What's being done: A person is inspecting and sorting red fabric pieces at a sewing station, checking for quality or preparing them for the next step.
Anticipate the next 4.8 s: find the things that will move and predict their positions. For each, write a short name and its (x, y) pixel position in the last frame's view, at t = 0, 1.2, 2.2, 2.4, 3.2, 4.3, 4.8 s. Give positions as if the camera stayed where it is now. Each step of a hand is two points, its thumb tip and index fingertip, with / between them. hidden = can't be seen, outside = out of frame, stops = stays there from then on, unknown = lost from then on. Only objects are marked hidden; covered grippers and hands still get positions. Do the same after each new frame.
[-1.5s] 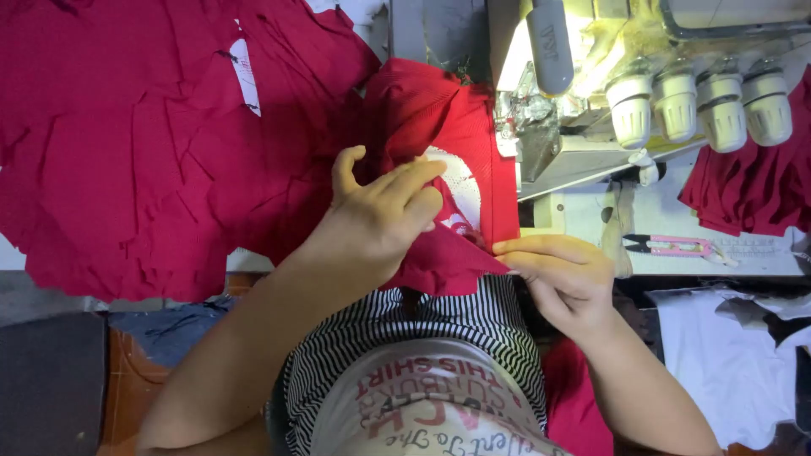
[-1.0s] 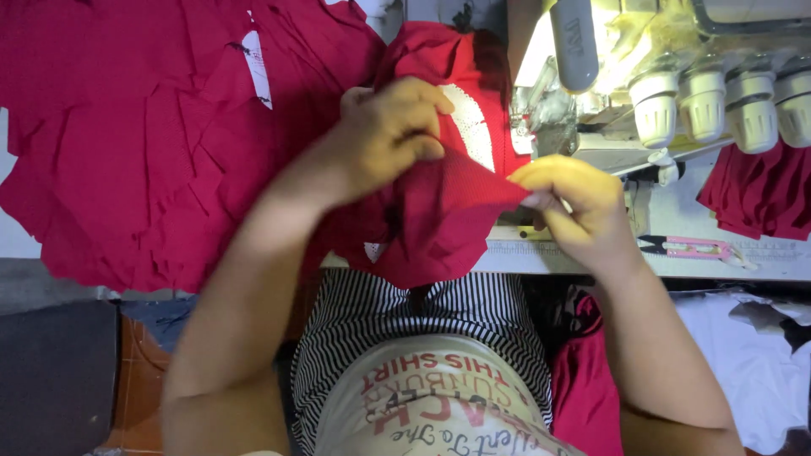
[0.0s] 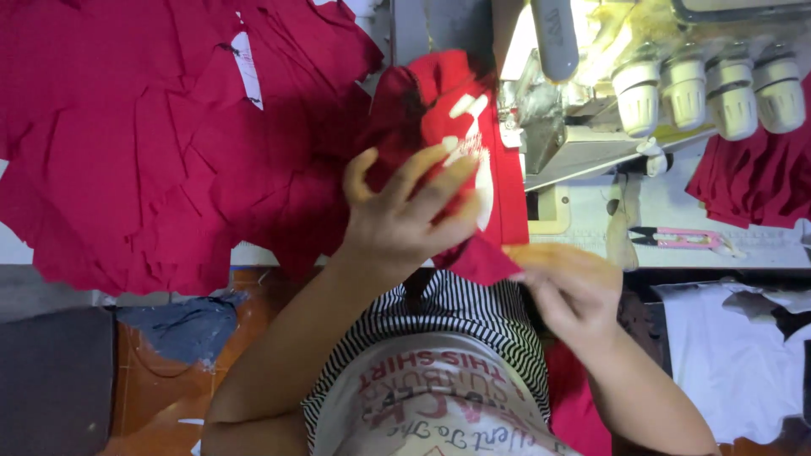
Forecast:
red garment with white print: (450, 146) (383, 155) (449, 174) (453, 195) (444, 138) (438, 154) (454, 176)
left hand: (484, 196)/(478, 197) (314, 102)/(332, 90) (381, 232)/(372, 245) (475, 263)/(492, 173) (444, 115)/(445, 57) (485, 311)/(467, 309) (472, 222)/(472, 151)
right hand: (517, 267)/(507, 258) (522, 164)/(508, 160) (524, 202)/(507, 195) (535, 245)/(505, 242) (537, 192)/(511, 189) (516, 222)/(485, 226) (516, 287)/(500, 285)

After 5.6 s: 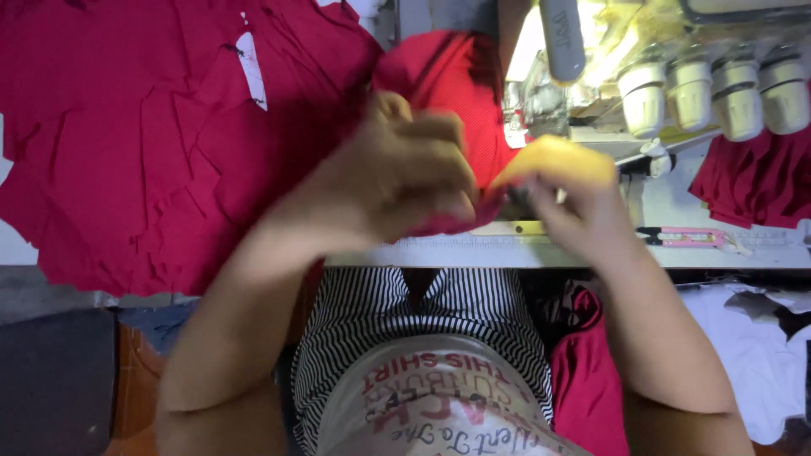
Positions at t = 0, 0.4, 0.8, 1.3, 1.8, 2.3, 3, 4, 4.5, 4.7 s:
red garment with white print: (444, 114) (447, 134) (437, 113) (443, 147) (449, 137) (440, 83) (475, 249) (561, 306) (579, 318) (557, 337)
red garment with white print: hidden hidden hidden hidden hidden hidden hidden (240, 135) (228, 112) (240, 98)
left hand: (483, 209)/(462, 215) (486, 234)/(484, 162) (468, 214)/(465, 217) (524, 278)/(495, 271) (482, 198)/(485, 201) (475, 149)/(495, 136) (455, 312)/(456, 286) (407, 278)/(417, 267) (339, 75)/(320, 22) (318, 40)/(319, 29)
right hand: (521, 180)/(504, 189) (537, 266)/(505, 249) (536, 210)/(505, 205) (528, 275)/(500, 256) (531, 252)/(512, 247) (528, 182)/(510, 167) (533, 215)/(533, 199) unknown

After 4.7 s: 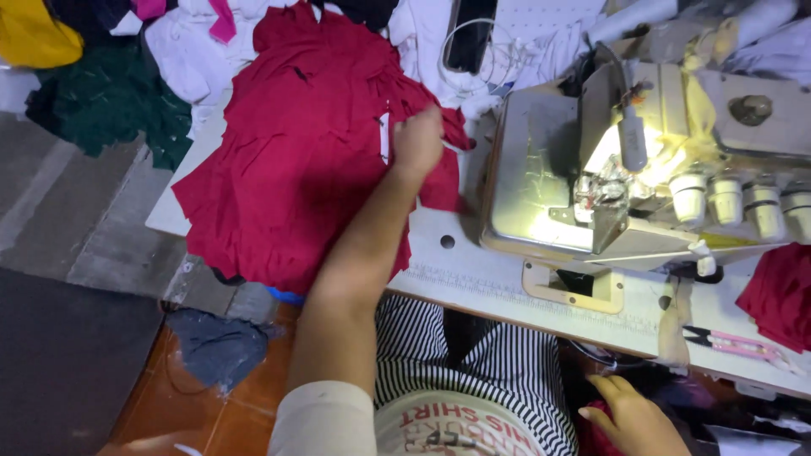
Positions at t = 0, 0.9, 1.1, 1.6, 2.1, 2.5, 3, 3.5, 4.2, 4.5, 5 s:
red garment with white print: (596, 428) outside stops
red garment with white print: (374, 152) (419, 205) (451, 220) (554, 331) (458, 285) (479, 251) (517, 234) (523, 242) (503, 225) stops
red fabric band: hidden hidden hidden hidden hidden hidden hidden hidden outside (676, 360) (611, 357)
left hand: (435, 127)/(437, 120) (386, 25)/(396, 15) (408, 93)/(417, 78) (498, 255)/(496, 262) (465, 211)/(475, 229) (531, 163)/(553, 121) (555, 179)/(552, 178) (538, 186)/(548, 181) (541, 187)/(551, 180) (650, 360)/(659, 278) (606, 328)/(625, 306)
right hand: (584, 410)/(588, 376) (532, 231)/(521, 222) (562, 215)/(552, 214) (621, 287)/(612, 285) (452, 369)/(474, 359) (538, 307)/(538, 306) (584, 303)/(582, 305) outside outside (697, 314)/(687, 317) (607, 332)/(619, 328)

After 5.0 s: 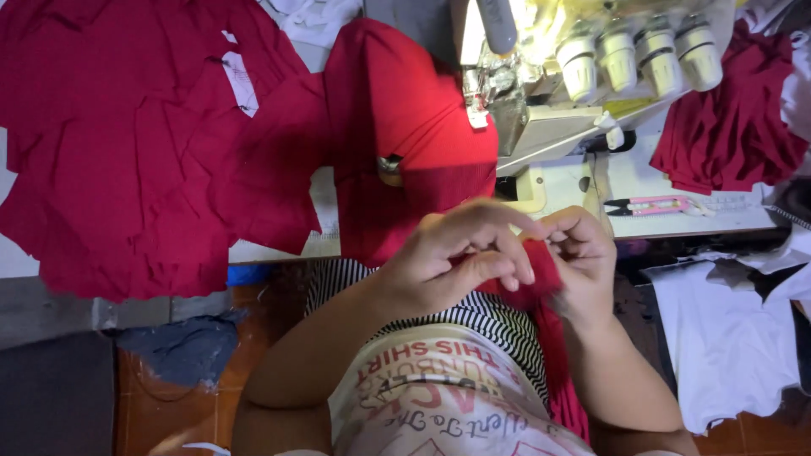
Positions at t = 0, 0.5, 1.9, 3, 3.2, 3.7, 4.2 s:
red garment with white print: (399, 158) (399, 158) (399, 158) (390, 164) (398, 168) (398, 170) (376, 131)
red fabric band: (532, 272) (487, 277) (489, 231) (460, 162) (464, 161) (461, 162) (450, 168)
left hand: (517, 250)/(531, 221) (499, 265)/(498, 263) (448, 214)/(427, 224) (427, 138)/(436, 120) (430, 115)/(417, 121) (443, 117)/(435, 113) (458, 162)/(447, 121)
right hand: (528, 242)/(540, 234) (487, 260)/(509, 257) (545, 243)/(571, 222) (476, 217)/(478, 213) (482, 207)/(484, 205) (478, 203)/(485, 198) (474, 190)/(461, 140)

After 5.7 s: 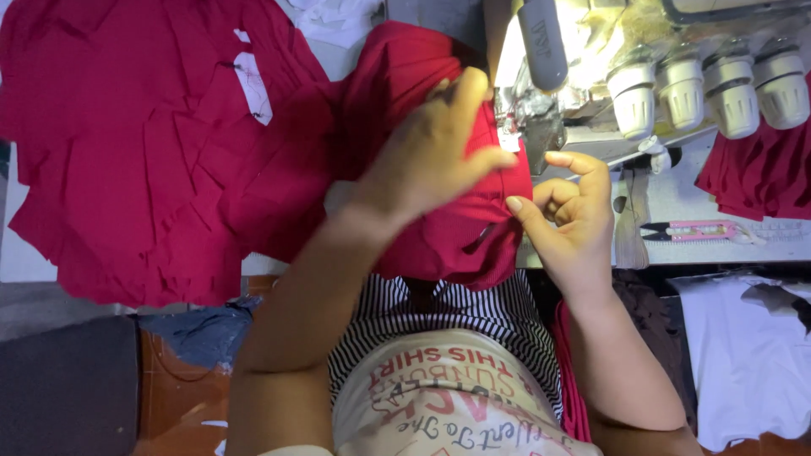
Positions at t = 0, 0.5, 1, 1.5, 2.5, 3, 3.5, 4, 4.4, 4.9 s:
red garment with white print: (424, 171) (422, 162) (436, 167) (429, 162) (410, 156) (410, 156) (421, 172) (371, 320) (389, 285) (413, 261)
red fabric band: (504, 177) (506, 179) (490, 184) (463, 185) (587, 286) (543, 216) (537, 307) (463, 305) (441, 258) (505, 269)
left hand: (513, 163)/(480, 112) (459, 223)/(460, 205) (388, 198)/(410, 218) (442, 214)/(422, 229) (542, 239)/(533, 248) (514, 188)/(487, 189) (427, 256)/(416, 250) (394, 410)/(388, 403) (453, 348)/(424, 229) (452, 333)/(474, 308)
right hand: (515, 200)/(550, 164) (515, 201)/(552, 155) (502, 195)/(523, 152) (485, 201)/(461, 183) (636, 341)/(616, 331) (571, 268)/(559, 230) (590, 451)/(588, 440) (427, 431)/(445, 409) (453, 271)/(443, 265) (500, 391)/(501, 387)

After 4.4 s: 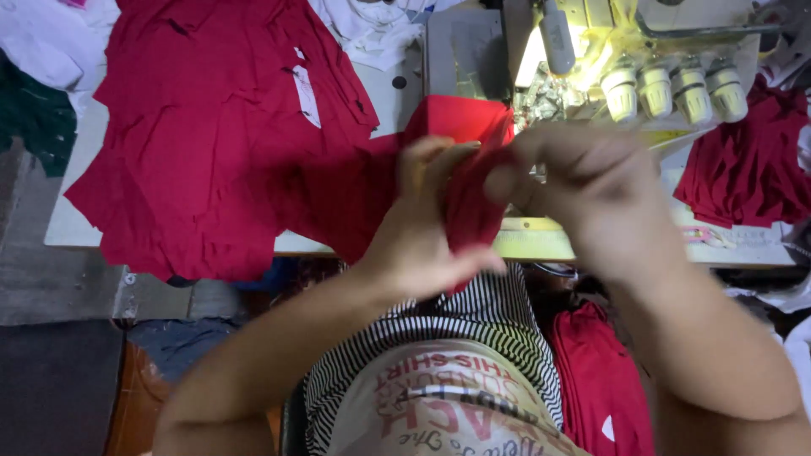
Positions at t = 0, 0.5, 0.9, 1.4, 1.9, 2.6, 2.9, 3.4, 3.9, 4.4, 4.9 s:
red garment with white print: (450, 184) (457, 191) (472, 192) (475, 173) (454, 164) (474, 177) (469, 172) (455, 153) (454, 154) (461, 151) (461, 154)
red fabric band: (488, 171) (526, 213) (532, 201) (511, 153) (475, 151) (530, 186) (526, 185) (526, 153) (510, 142) (508, 133) (516, 142)
left hand: (490, 255)/(472, 156) (481, 266)/(502, 240) (529, 292)/(552, 281) (445, 218)/(433, 223) (406, 203)/(404, 201) (461, 176)/(472, 173) (436, 150)/(453, 151) (440, 88)/(451, 91) (459, 137)/(439, 142) (481, 180)/(459, 177) (488, 179)/(470, 176)
right hand: (495, 183)/(489, 175) (522, 314)/(521, 316) (531, 319)/(540, 325) (557, 167)/(558, 162) (496, 192)/(490, 189) (550, 249)/(534, 251) (541, 250)/(526, 251) (534, 179)/(531, 183) (519, 159)/(517, 163) (537, 151)/(501, 157) (520, 169)/(505, 169)

